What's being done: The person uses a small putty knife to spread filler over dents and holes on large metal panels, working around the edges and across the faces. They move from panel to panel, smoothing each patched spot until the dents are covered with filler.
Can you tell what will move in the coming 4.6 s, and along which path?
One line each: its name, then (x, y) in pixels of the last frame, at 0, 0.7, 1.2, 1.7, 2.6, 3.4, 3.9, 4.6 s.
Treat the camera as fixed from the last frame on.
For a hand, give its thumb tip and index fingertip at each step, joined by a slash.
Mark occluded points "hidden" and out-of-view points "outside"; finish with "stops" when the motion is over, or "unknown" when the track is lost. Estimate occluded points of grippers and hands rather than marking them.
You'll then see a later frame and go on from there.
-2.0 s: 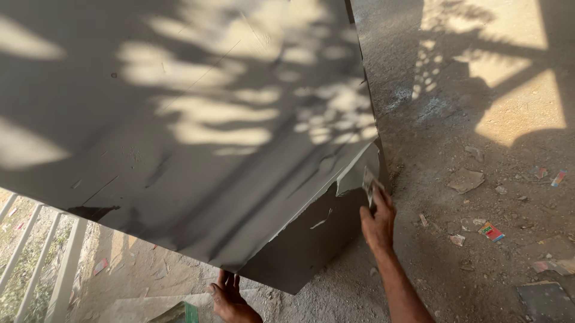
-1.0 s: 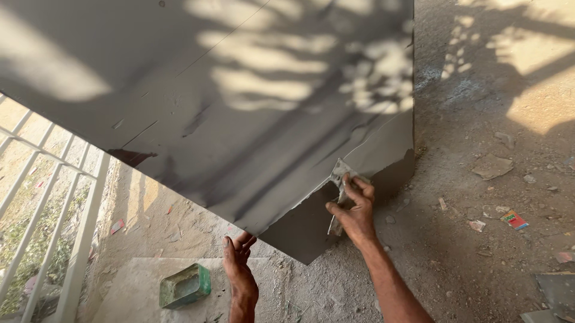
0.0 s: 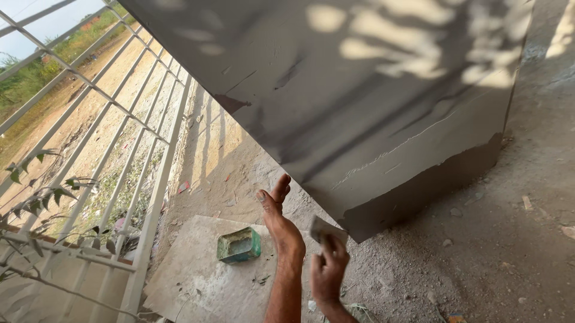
wide metal putty knife: (328, 234) (507, 117) (432, 142) (336, 194) (439, 198) (463, 178) (495, 153) (408, 198)
left hand: (259, 197)/(284, 177) (272, 201)/(295, 183) (277, 194)/(299, 183) (263, 182)/(300, 177) (295, 221)/(312, 198) (369, 245)/(352, 241) (376, 255)/(373, 223) (372, 255)/(382, 244)
right hand: (316, 237)/(318, 208) (493, 115)/(511, 81) (424, 166)/(428, 144) (331, 220)/(339, 188) (429, 222)/(439, 193) (446, 198)/(464, 169) (482, 172)/(500, 140) (383, 210)/(404, 182)

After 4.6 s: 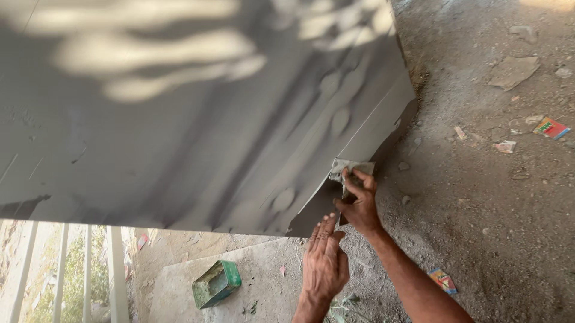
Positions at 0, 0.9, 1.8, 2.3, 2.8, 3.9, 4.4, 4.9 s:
wide metal putty knife: (349, 175) (288, 259) (400, 98) (329, 186) (290, 258) (408, 117) (385, 167) (417, 127)
left hand: (336, 248)/(340, 232) (316, 280)/(325, 265) (341, 255)/(340, 227) (322, 274)/(328, 272) (310, 304)/(317, 297) (356, 247)/(354, 222) (359, 253)/(353, 231) (358, 252)/(349, 234)
right hand: (330, 197)/(339, 161) (284, 276)/(298, 242) (400, 124)/(395, 96) (335, 208)/(329, 179) (301, 277)/(284, 255) (395, 129)/(415, 97) (380, 184)/(381, 153) (416, 145)/(409, 112)

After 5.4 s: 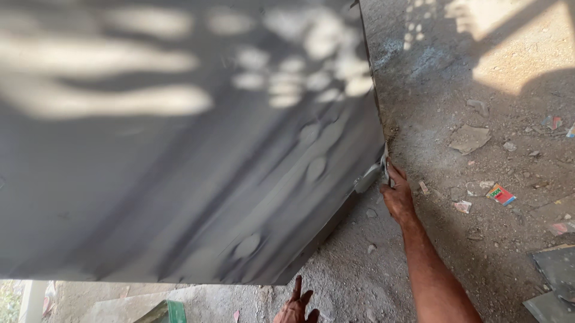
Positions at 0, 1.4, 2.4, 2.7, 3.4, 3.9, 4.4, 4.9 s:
wide metal putty knife: (386, 169) (274, 287) (366, 233) (402, 166) (325, 233) (286, 280) (301, 295) (439, 158)
left hand: (319, 308)/(313, 288) (264, 307)/(252, 270) (262, 284)/(246, 260) (257, 281)/(246, 264) (246, 281)/(250, 263) (250, 281)/(251, 257) (232, 283)/(226, 264) (333, 292)/(344, 277)
right hand: (378, 185)/(384, 152) (252, 300)/(270, 269) (354, 243)/(374, 215) (392, 175)/(404, 142) (324, 252)/(318, 216) (280, 303)/(275, 263) (323, 309)/(298, 293) (433, 168)/(438, 163)

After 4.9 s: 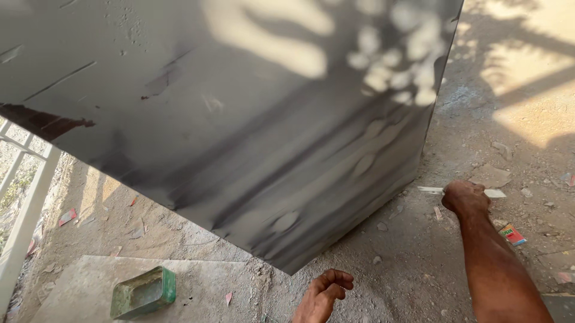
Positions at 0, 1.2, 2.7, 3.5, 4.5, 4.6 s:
wide metal putty knife: (458, 191) (454, 205) hidden hidden hidden hidden
left hand: (337, 294)/(348, 283) (363, 265)/(383, 246) unknown
right hand: (451, 198)/(455, 195) (449, 213)/(446, 206) unknown

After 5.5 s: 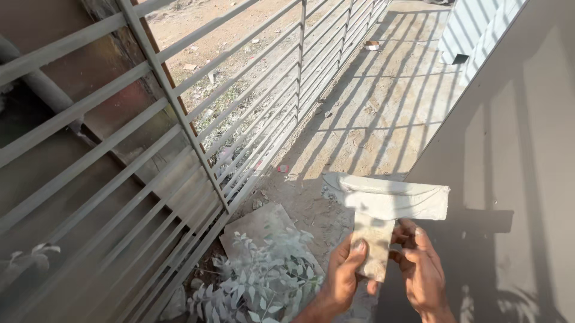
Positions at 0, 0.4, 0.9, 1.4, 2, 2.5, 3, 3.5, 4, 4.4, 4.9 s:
wide metal putty knife: (382, 211) (401, 209) (414, 130) outside outside outside hidden outside outside outside outside
left hand: (361, 246)/(376, 242) (363, 230)/(378, 225) unknown
right hand: (406, 251)/(397, 224) (381, 175)/(398, 144) (422, 108)/(449, 88) (574, 53)/outside outside outside unknown

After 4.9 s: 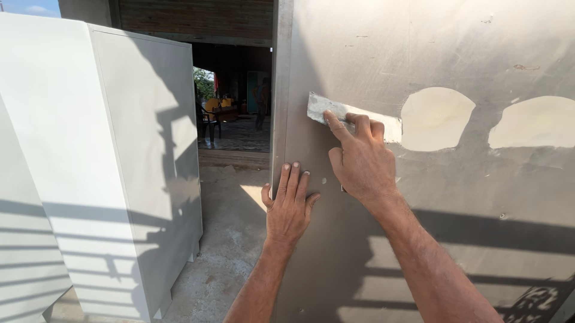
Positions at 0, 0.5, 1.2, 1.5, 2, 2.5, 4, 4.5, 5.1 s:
wide metal putty knife: (353, 122) (361, 123) (383, 104) (537, 111) outside outside (495, 223) (539, 220) (449, 258)
left hand: (316, 195)/(305, 174) (301, 198)/(308, 189) (314, 200)/(307, 189) (331, 202)/(318, 190) (442, 241)/(454, 192) (428, 239)/(444, 194) (402, 224)/(430, 189) (403, 229)/(426, 189) (402, 224)/(435, 190)
right hand: (342, 155)/(332, 120) (363, 166)/(339, 156) (416, 138)/(384, 135) (538, 154)/(514, 138) outside outside (476, 252)/(477, 219) (523, 235)/(536, 209) (457, 287)/(452, 251)

